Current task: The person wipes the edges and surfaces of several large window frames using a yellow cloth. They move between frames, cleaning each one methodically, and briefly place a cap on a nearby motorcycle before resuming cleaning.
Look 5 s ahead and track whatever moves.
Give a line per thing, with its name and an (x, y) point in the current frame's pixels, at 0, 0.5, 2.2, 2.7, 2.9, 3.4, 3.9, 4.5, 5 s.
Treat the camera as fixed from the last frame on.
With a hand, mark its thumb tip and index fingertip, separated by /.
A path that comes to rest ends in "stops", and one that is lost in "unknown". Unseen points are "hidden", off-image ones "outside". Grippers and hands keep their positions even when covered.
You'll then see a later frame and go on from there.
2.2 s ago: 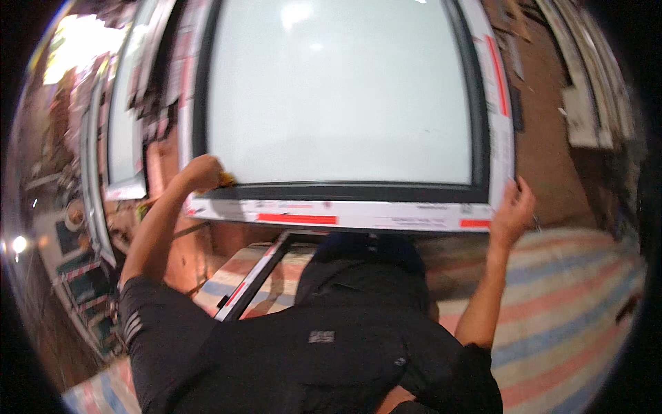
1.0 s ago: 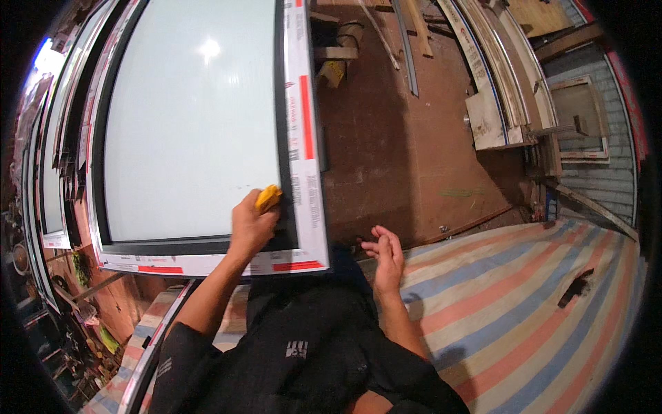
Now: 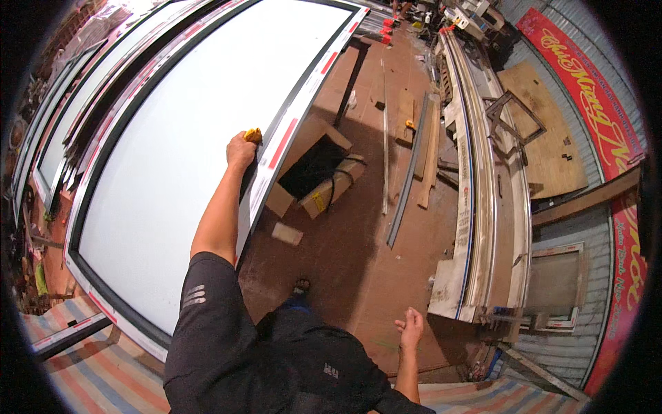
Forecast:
yellow cloth: (252, 136) (200, 229) (347, 22) (349, 20) (335, 41) (268, 43) (202, 45) (140, 108) (113, 149)
left hand: (250, 146)/(249, 141) (205, 240)/(210, 226) (345, 25)/(343, 26) (346, 25)/(346, 26) (334, 43)/(332, 45) (295, 49)/(271, 48) (229, 94)/(219, 103) (246, 84)/(233, 91) (242, 85)/(239, 88)
right hand: (408, 311)/(409, 309) (436, 231)/(436, 235) (349, 45)/(346, 41) (353, 40)/(349, 39) (352, 38)/(349, 37) (277, 43)/(267, 46) (206, 47)/(202, 41) (145, 104)/(143, 103) (109, 173)/(105, 178)

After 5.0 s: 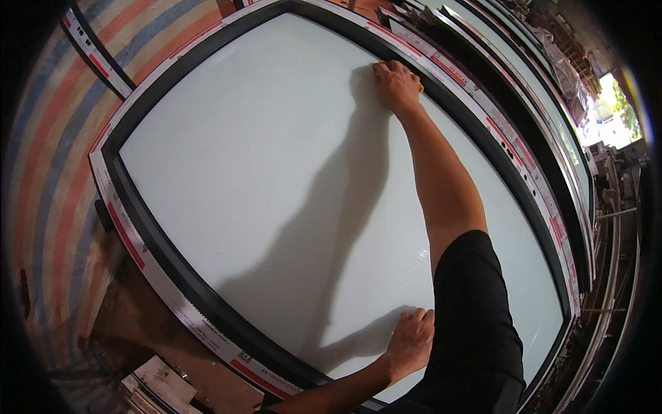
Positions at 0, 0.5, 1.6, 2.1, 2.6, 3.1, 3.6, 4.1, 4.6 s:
yellow cloth: (419, 87) hidden hidden hidden (559, 305) (546, 266) (502, 174) (393, 64) (339, 40)
left hand: (436, 333)/(435, 326) (430, 337)/(435, 312) (402, 312)/(397, 278) (395, 317)/(399, 286) (412, 322)/(417, 293) (416, 322)/(422, 292) (410, 294)/(401, 276) (417, 317)/(406, 298) (407, 307)/(401, 302)
right hand: (383, 77)/(378, 69) (450, 123)/(446, 115) (559, 308)/(559, 302) (560, 314)/(559, 319) (558, 308)/(561, 306) (545, 269)/(548, 267) (499, 177)/(504, 182) (393, 65)/(403, 64) (343, 46)/(345, 33)

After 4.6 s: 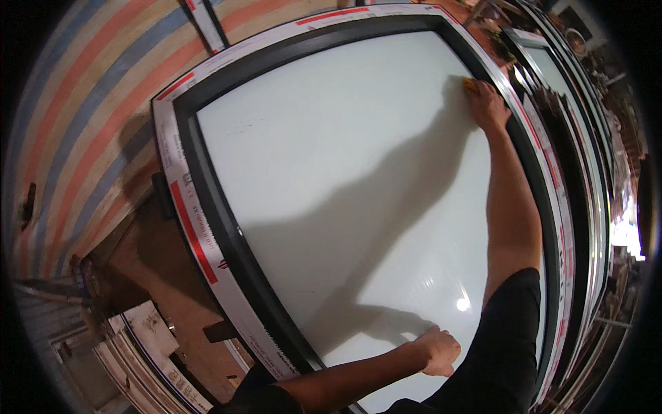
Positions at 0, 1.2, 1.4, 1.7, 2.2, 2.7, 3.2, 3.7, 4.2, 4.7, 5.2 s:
yellow cloth: (471, 86) (544, 318) (540, 348) (535, 372) (528, 398) (522, 404) outside outside (422, 409) outside outside
left hand: (444, 367)/(438, 359) (425, 380)/(449, 358) (420, 370)/(443, 351) (424, 372)/(440, 346) (422, 376)/(436, 345) (417, 366)/(436, 347) unknown
right hand: (473, 95)/(478, 82) (543, 329)/(544, 319) (538, 356)/(541, 348) (533, 381)/(537, 373) (526, 402)/(527, 400) (520, 408)/(521, 406) outside outside (423, 406)/(421, 404) outside outside

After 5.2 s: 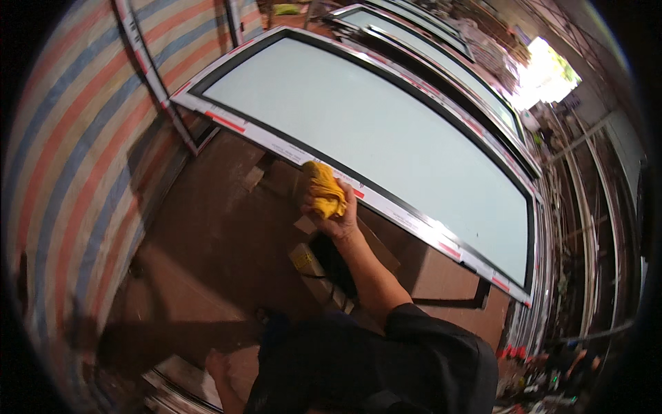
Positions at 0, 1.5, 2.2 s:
yellow cloth: (324, 191) (289, 130) (287, 145)
left hand: (215, 350)/(220, 351) (114, 158)/(115, 163) (166, 118)/(167, 119)
right hand: (342, 178)/(319, 173) (289, 126)/(302, 126) (286, 140)/(301, 145)

